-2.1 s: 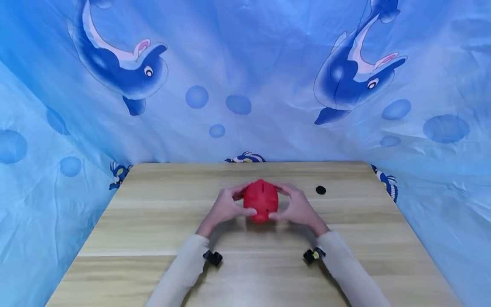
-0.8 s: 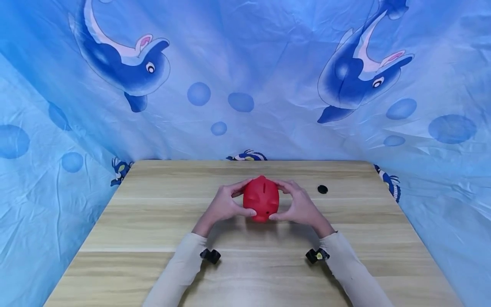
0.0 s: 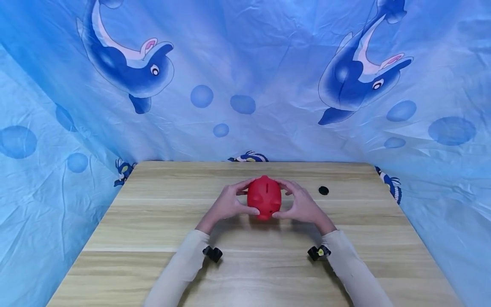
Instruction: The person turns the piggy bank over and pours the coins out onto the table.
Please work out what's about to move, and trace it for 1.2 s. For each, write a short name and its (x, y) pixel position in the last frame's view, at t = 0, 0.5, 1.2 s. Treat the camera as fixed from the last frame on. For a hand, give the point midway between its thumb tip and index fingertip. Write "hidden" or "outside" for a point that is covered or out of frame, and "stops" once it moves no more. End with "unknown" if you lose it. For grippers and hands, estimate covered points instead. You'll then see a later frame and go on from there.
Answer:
red piggy bank: (264, 197) (272, 190) (279, 190)
left hand: (255, 195) (264, 188) (271, 188)
right hand: (269, 198) (277, 191) (283, 191)

